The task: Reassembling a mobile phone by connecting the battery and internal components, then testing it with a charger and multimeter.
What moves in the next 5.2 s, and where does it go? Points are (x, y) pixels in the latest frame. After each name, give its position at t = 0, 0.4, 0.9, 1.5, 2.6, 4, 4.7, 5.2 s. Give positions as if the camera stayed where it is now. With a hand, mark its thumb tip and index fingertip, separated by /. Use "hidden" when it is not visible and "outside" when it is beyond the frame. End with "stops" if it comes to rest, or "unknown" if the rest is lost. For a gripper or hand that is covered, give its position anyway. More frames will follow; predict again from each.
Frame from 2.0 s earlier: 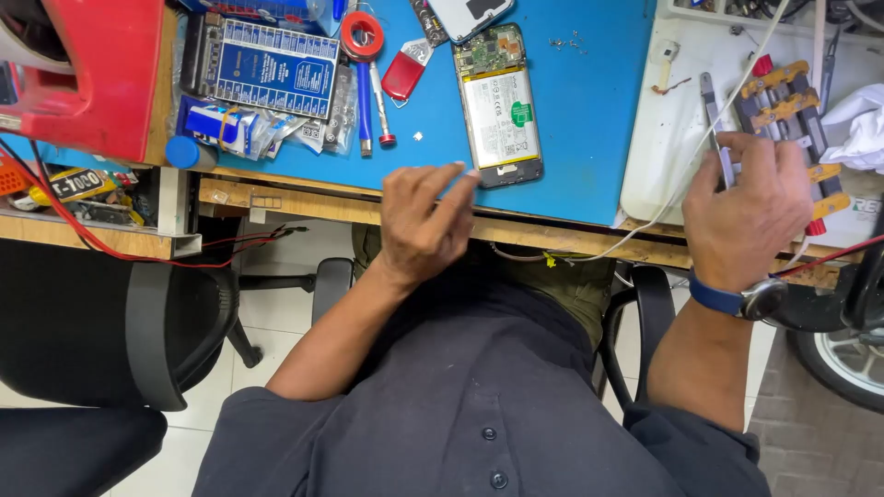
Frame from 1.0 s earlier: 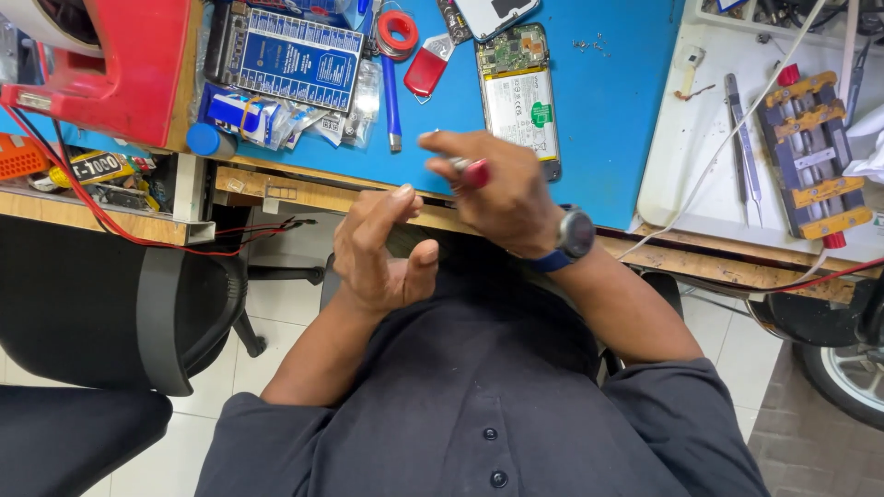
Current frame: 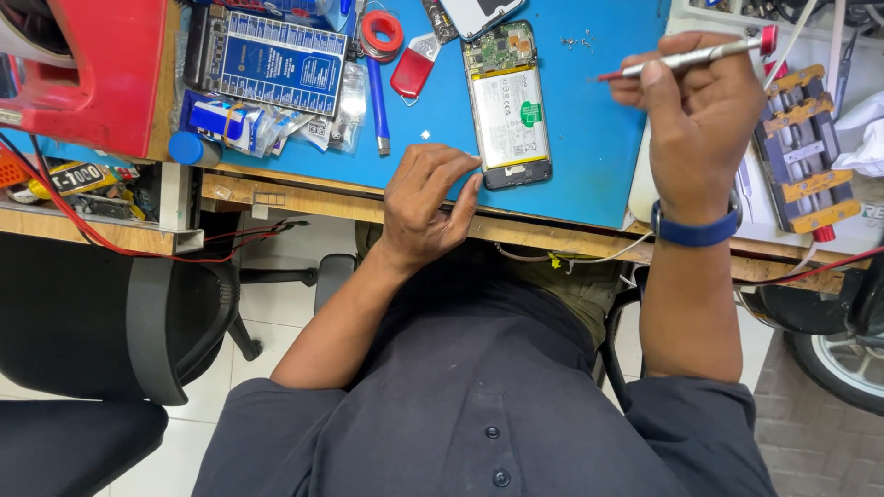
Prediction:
silver precision screwdriver with red cap: (688, 58) (592, 127) (583, 145) (578, 148) (567, 157) (552, 165) (548, 171) (638, 16)
left hand: (479, 174)/(477, 165) (512, 172)/(513, 156) (506, 171)/(507, 169) (508, 173)/(506, 173) (498, 193)/(501, 177) (494, 190)/(501, 177) (494, 190)/(501, 177) (499, 194)/(503, 170)
right hand: (653, 57)/(663, 45) (574, 131)/(574, 120) (546, 154)/(554, 141) (544, 155)/(546, 142) (551, 166)/(600, 102) (538, 179)/(547, 134) (537, 180)/(549, 143) outside/(662, 7)

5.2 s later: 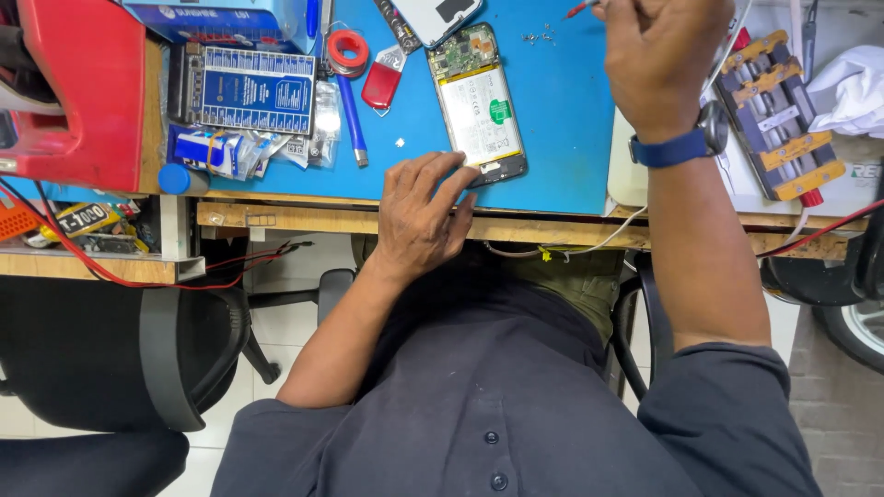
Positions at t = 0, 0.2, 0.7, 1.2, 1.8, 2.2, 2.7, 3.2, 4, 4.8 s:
silver precision screwdriver with red cap: (586, 6) (582, 2) (592, 4) (549, 87) (536, 117) (521, 156) (498, 167) (499, 158) (494, 163) (570, 114)
left hand: (473, 192)/(473, 168) (474, 191)/(471, 165) (476, 191)/(469, 165) (478, 152)/(475, 132) (476, 155)/(475, 149) (469, 191)/(466, 165) (467, 187)/(471, 165) stops
right hand: outside outside outside (534, 94)/(588, 11) (510, 135)/(566, 56) (510, 172)/(525, 115) (499, 179)/(488, 132) (487, 175)/(480, 123) (491, 175)/(474, 126) (552, 132)/(612, 38)

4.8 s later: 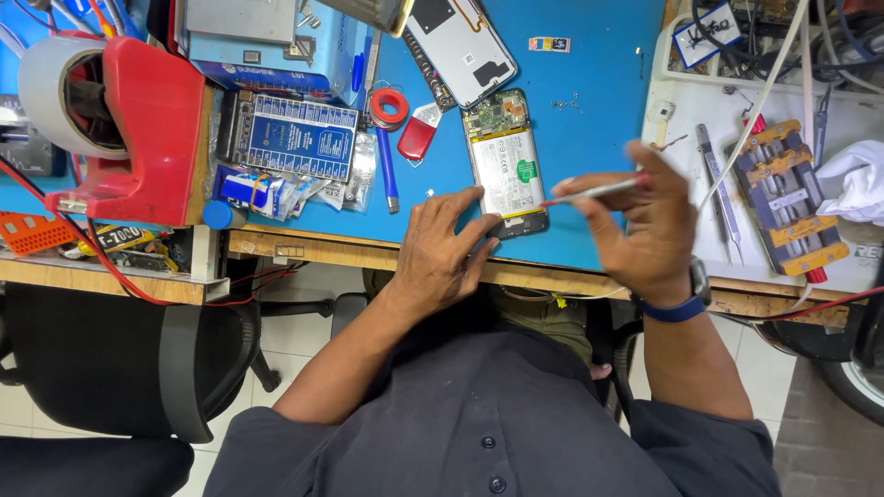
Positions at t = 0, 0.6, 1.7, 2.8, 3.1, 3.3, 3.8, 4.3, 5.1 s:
silver precision screwdriver with red cap: (597, 191) (655, 84) (625, 122) (579, 165) (590, 168) (578, 172) (546, 174) (547, 163) (535, 169)
opened smartphone with exposed battery: (504, 163) (508, 133) stops
left hand: (493, 236)/(497, 217) (488, 204)/(491, 184) (497, 181)/(498, 162) (506, 180)/(506, 180) (502, 190)/(499, 166) (487, 203)/(486, 180) (486, 207)/(488, 189) stops
right hand: (578, 202)/(643, 133) (635, 87)/(719, 16) (620, 121)/(691, 52) (562, 173)/(634, 113) (574, 174)/(632, 115) (565, 182)/(603, 129) (534, 186)/(543, 149) (530, 172)/(538, 126) (522, 179)/(517, 136)

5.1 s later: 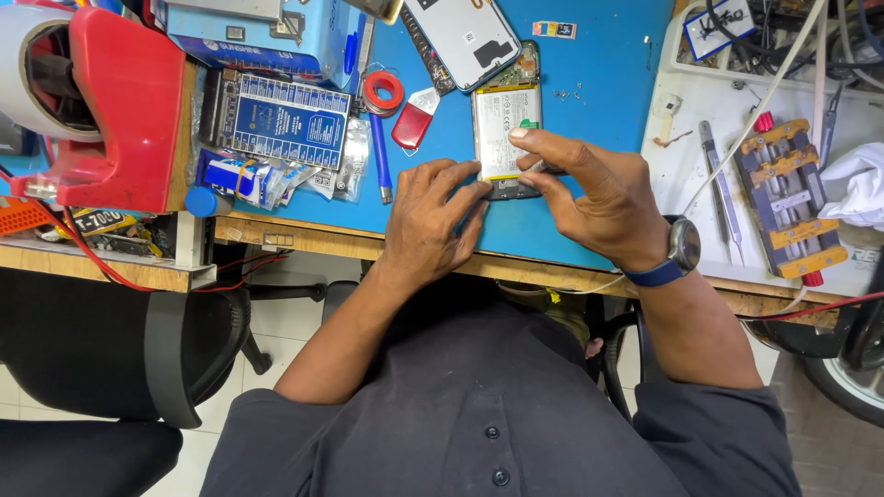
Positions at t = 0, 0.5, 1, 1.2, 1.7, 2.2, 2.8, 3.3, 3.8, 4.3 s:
silver precision screwdriver with red cap: (536, 164) (665, 52) (658, 57) (655, 86) (544, 156) (538, 158) (528, 169) (539, 171) (521, 174) (502, 179)
left hand: (482, 201)/(490, 187) (487, 202)/(485, 185) (487, 201)/(485, 184) (490, 201)/(485, 184) (488, 191)/(483, 171) (480, 188)/(478, 186) (481, 188)/(479, 186) (479, 188)/(482, 175) (474, 187)/(479, 176) (462, 187)/(460, 206)
right hand: (522, 174)/(518, 129) (642, 50)/outside (634, 55)/outside (638, 82)/(727, 18) (541, 161)/(595, 95) (539, 163)/(593, 95) (529, 174)/(580, 107) (543, 174)/(590, 111) (531, 178)/(545, 119) (500, 174)/(503, 119)

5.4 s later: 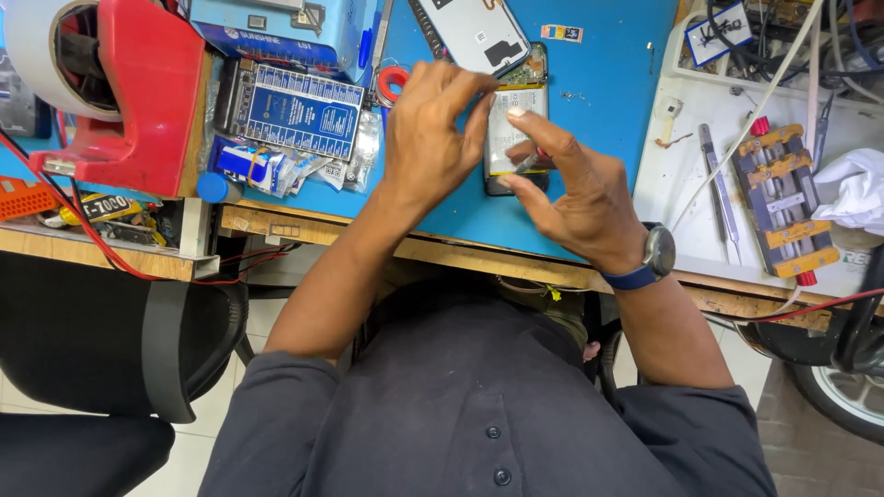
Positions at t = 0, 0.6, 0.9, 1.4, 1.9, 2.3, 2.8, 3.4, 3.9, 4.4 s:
silver precision screwdriver with red cap: (528, 162) (628, 99) (609, 125) stops
opened smartphone with exposed battery: (517, 119) (517, 119) (517, 119) (511, 138) (504, 195) (525, 200) (527, 204) (529, 207) (533, 209) (536, 212)
left hand: (490, 95)/(488, 87) (567, 58)/(570, 59) (498, 92)/(497, 77) (505, 152)/(471, 115) (484, 215)/(485, 221) (495, 229)/(495, 228) (508, 212)/(505, 210) (509, 219)/(501, 219) (516, 218)/(503, 220) (518, 221)/(509, 220)
right hand: (503, 179)/(520, 118) (609, 120)/(641, 61) (574, 148)/(584, 124) (539, 193)/(547, 148) (561, 174)/(560, 141) (546, 182)/(551, 167) (543, 187)/(554, 181) (548, 185)/(554, 186) (538, 174)/(547, 177) (531, 183)/(535, 179)

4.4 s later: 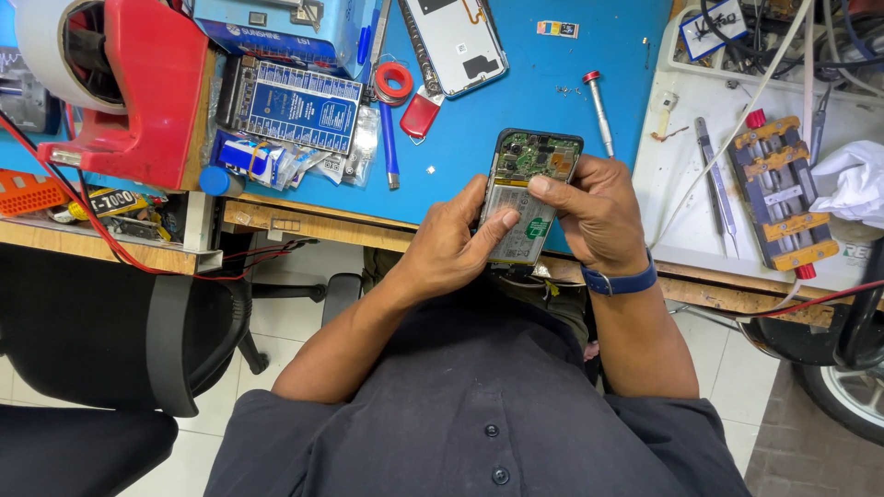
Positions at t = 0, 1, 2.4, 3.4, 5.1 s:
opened smartphone with exposed battery: (526, 199) (528, 196) (502, 148) (565, 255) (484, 199)
white charging cable: (656, 244) (656, 244) (643, 262) (657, 211) (600, 221)
left hand: (511, 211)/(503, 212) (521, 226)/(516, 234) (496, 183)/(489, 165) (546, 265)/(548, 264) (491, 196)/(489, 211)
right hand: (524, 174)/(528, 171) (536, 179)/(541, 173) (566, 295)/(577, 313) (716, 279)/(698, 286) (858, 329)/(857, 321)

